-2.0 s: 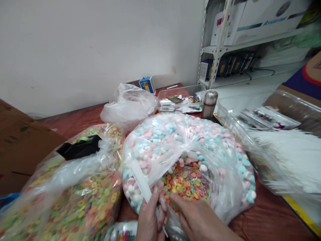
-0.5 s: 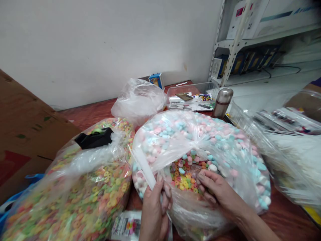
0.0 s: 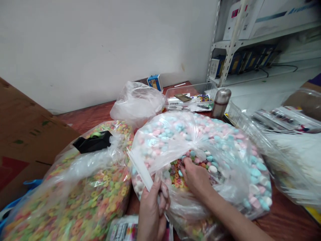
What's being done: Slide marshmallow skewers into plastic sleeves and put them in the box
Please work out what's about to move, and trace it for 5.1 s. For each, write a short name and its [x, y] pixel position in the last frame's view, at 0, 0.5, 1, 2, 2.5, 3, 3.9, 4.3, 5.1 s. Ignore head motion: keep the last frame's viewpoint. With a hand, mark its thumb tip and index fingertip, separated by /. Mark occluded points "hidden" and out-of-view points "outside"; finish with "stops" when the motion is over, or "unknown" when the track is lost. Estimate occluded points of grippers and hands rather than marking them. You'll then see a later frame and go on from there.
right hand: [183, 166]/[182, 167] [189, 172]/[188, 178] [192, 208]/[184, 210] [193, 182]/[188, 181] [183, 208]/[171, 200] [191, 173]/[185, 171] [192, 171]/[191, 180] [195, 175]/[193, 180] [188, 194]/[179, 185]

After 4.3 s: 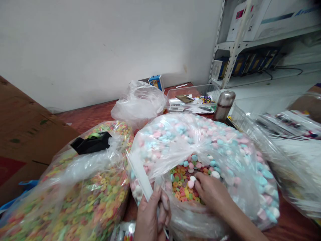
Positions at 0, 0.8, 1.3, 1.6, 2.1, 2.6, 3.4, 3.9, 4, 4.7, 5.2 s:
bundle of white sticks: [143, 181] [145, 180] [147, 179] [148, 180] [149, 181] [149, 179] [152, 180] [155, 182] [156, 183] [181, 199] [182, 204]
open clear bag of cereal rings: [193, 193] [194, 192] [194, 193] [194, 194] [196, 195] [196, 196] [197, 197] [199, 199] [200, 200] [206, 205] [208, 208]
left hand: [163, 184]/[166, 198] [165, 183]/[165, 192] [165, 183]/[167, 197] [164, 183]/[168, 199] [165, 184]/[169, 196] [168, 184]/[168, 195] [170, 184]/[173, 197] [173, 188]/[170, 179] [175, 189]/[170, 179] [196, 213]/[197, 208] unknown
right hand: [197, 180]/[195, 186] [189, 201]/[179, 191] [212, 175]/[208, 176] [208, 172]/[205, 174] [214, 176]/[215, 182] [221, 168]/[213, 173] [210, 200]/[201, 196] [232, 214]/[226, 215] [237, 228]/[230, 221] [231, 213]/[222, 208] [233, 203]/[234, 216]

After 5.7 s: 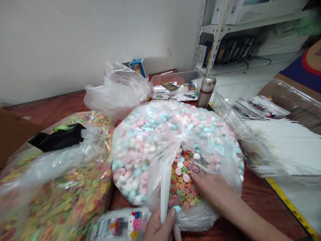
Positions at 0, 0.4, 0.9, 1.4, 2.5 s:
right hand: [200, 181]/[192, 180] [212, 173]/[213, 180] [195, 188]/[191, 188] [223, 173]/[217, 171] [204, 186]/[208, 192]

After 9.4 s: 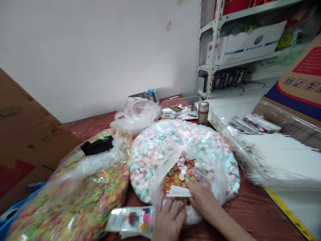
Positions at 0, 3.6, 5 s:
bundle of white sticks: [184, 192] [216, 163] [193, 198]
open clear bag of cereal rings: [185, 181] [196, 175] [189, 190]
left hand: [186, 214]/[190, 212] [221, 202]/[213, 183] [151, 188]/[162, 176]
right hand: [192, 193]/[186, 190] [219, 170]/[213, 169] [204, 199]/[195, 193]

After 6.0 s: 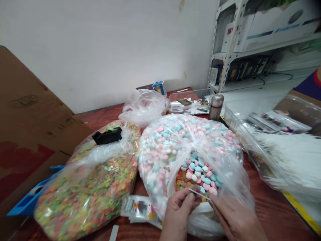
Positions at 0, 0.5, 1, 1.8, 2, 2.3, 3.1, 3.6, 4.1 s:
single white stick: [201, 195] [201, 199] [224, 204] [219, 186] [217, 187] [207, 184] [200, 185] [201, 187] [202, 188]
white marshmallow: hidden hidden hidden [202, 177] [201, 178] [196, 178] [188, 172] [190, 174] [194, 176]
right hand: [214, 208]/[206, 195] [213, 210]/[207, 200] [218, 183]/[210, 184] [204, 183]/[202, 178] [203, 186]/[200, 180] [203, 186]/[199, 177] [213, 207]/[201, 190] [212, 205]/[203, 191] [211, 204]/[202, 193]

